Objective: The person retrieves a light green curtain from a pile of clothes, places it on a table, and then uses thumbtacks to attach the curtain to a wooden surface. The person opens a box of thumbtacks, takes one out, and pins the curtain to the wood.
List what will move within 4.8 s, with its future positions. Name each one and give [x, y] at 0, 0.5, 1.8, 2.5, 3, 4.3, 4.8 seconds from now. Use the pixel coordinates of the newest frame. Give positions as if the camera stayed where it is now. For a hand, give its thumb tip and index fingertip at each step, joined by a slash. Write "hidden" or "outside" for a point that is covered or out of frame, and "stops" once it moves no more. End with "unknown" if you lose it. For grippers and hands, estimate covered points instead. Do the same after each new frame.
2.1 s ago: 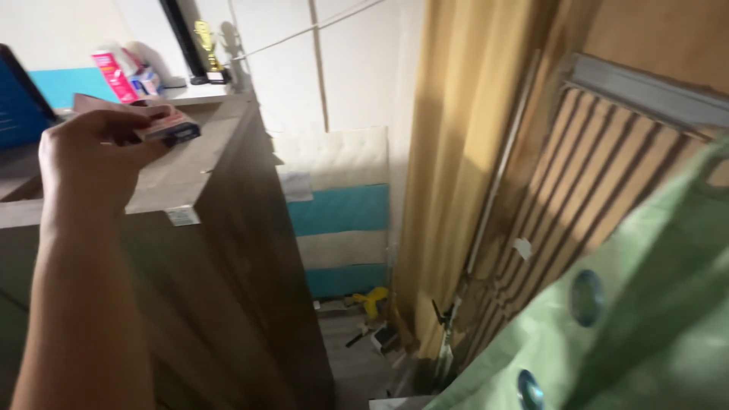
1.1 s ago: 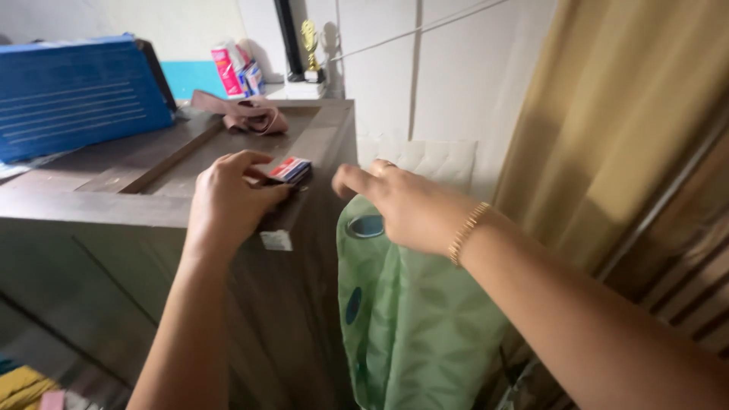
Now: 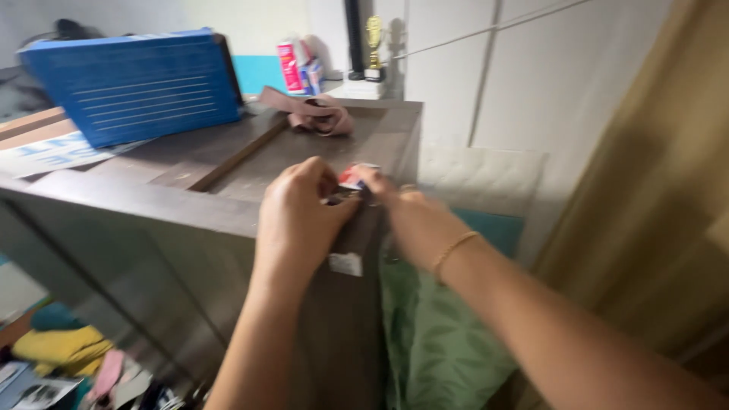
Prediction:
light green curtain with grommets: [444, 336] [442, 337] [428, 340] [423, 342] [437, 344] [538, 343] outside
small red and blue thumbtack box: [352, 182] [344, 189] [342, 187] [340, 191] [335, 194] [342, 179] [342, 179]
left hand: [352, 202]/[327, 184] [347, 202]/[332, 183] [351, 208]/[321, 205] [333, 196]/[328, 187] [318, 188]/[317, 184] [275, 160]/[277, 156] [383, 196]/[389, 170]
right hand: [404, 216]/[358, 165] [396, 212]/[353, 161] [396, 213]/[360, 158] [395, 210]/[360, 156] [400, 215]/[356, 157] [553, 229]/[516, 163] outside

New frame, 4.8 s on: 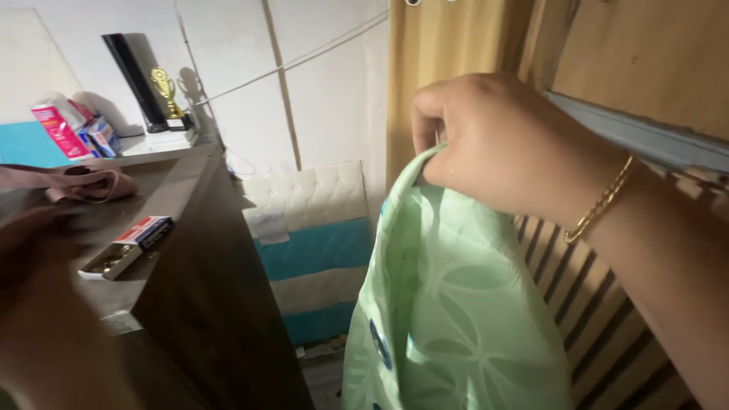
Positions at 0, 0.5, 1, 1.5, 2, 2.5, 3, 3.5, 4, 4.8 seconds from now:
light green curtain with grommets: [456, 302] [548, 330] [558, 343] [552, 335] [553, 333] [524, 321] [452, 308] [538, 320] [685, 338] outside
small metal thumbtack: hidden hidden [567, 206] hidden hidden hidden hidden [635, 247] outside hidden
left hand: [149, 261]/[144, 233] [500, 273]/[513, 261] [521, 222]/[528, 219] [545, 183]/[555, 191] [543, 173]/[558, 179] [483, 200]/[521, 172] [435, 207]/[500, 189] [536, 212]/[521, 203] outside outside
right hand: [435, 170]/[442, 168] [503, 201]/[500, 175] [572, 207]/[565, 193] [565, 200]/[586, 179] [574, 184]/[581, 173] [603, 191]/[589, 195] [514, 309]/[511, 306] [657, 245]/[643, 238] outside unknown

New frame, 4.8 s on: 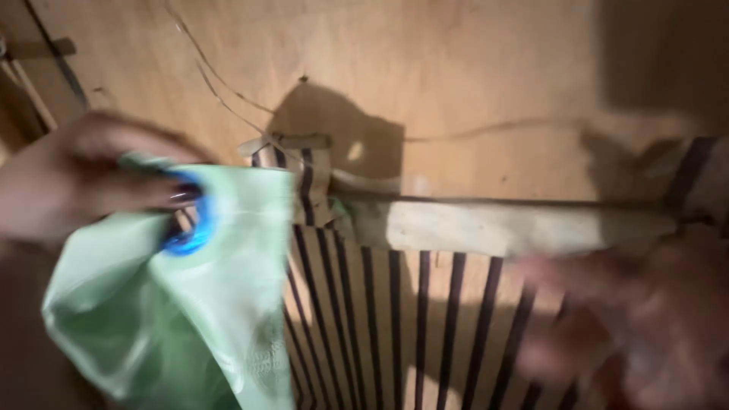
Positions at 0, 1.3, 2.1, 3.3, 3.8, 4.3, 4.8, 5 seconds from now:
light green curtain with grommets: [182, 296] outside outside outside outside outside outside outside

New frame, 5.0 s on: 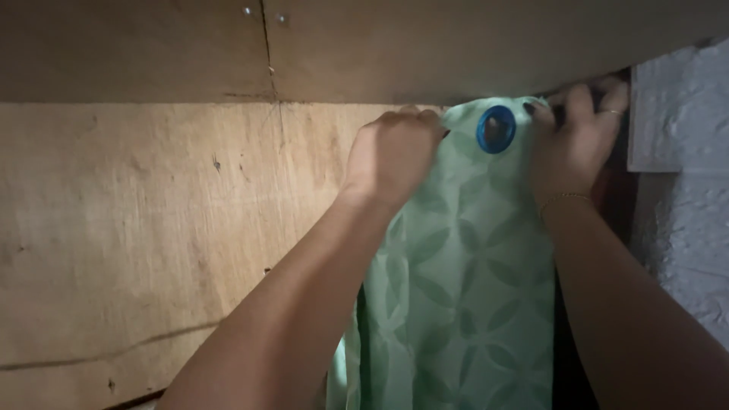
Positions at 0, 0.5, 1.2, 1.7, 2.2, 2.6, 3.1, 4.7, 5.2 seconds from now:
light green curtain with grommets: [467, 268] [463, 269] [478, 255] [470, 247] [465, 241] [467, 243] [462, 232] [441, 259] outside
left hand: [435, 137]/[420, 136] [445, 142]/[454, 128] [430, 129]/[435, 124] [433, 126]/[435, 123] [448, 123]/[434, 115] [448, 124]/[434, 115] [444, 127]/[431, 115] [442, 139]/[419, 108] [515, 305]/[474, 244]
right hand: [538, 118]/[554, 116] [545, 115]/[566, 112] [562, 99]/[584, 78] [558, 94]/[569, 76] [558, 87]/[594, 54] [561, 91]/[595, 56] [547, 87]/[575, 62] unknown

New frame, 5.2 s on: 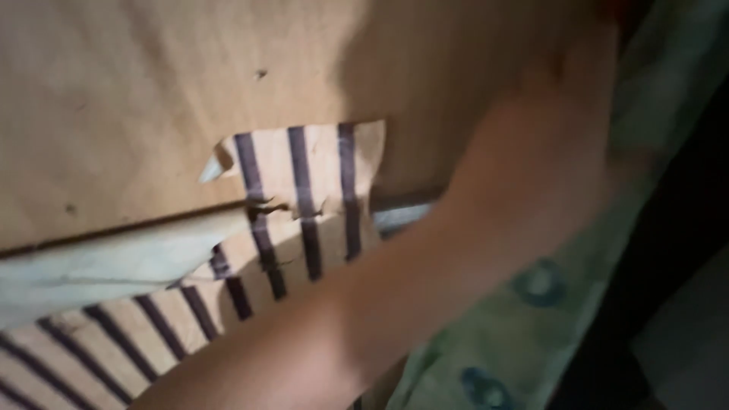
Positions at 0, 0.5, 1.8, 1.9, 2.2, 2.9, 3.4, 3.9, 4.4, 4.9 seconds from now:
left hand: [630, 150]/[593, 37] [345, 204]/[320, 114] unknown

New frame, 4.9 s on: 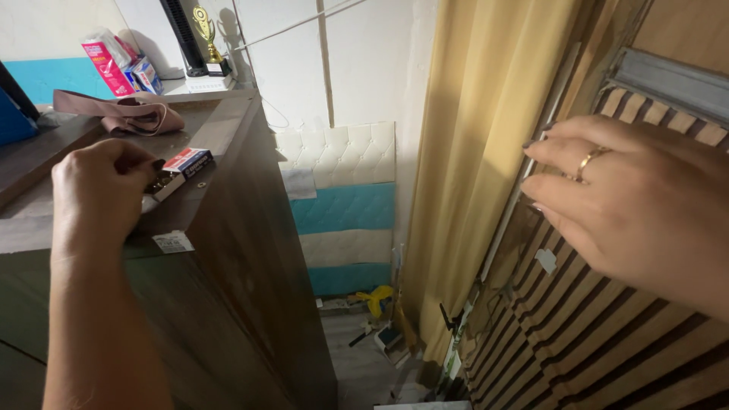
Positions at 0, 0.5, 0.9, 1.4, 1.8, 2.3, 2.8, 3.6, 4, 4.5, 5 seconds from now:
left hand: [149, 167]/[145, 157] [149, 167]/[142, 162] [145, 125]/[140, 121] [628, 165]/[644, 149] outside unknown
right hand: [544, 205]/[540, 181] [539, 212]/[539, 193] [519, 209]/[507, 195] [650, 118]/[594, 161] outside outside outside unknown

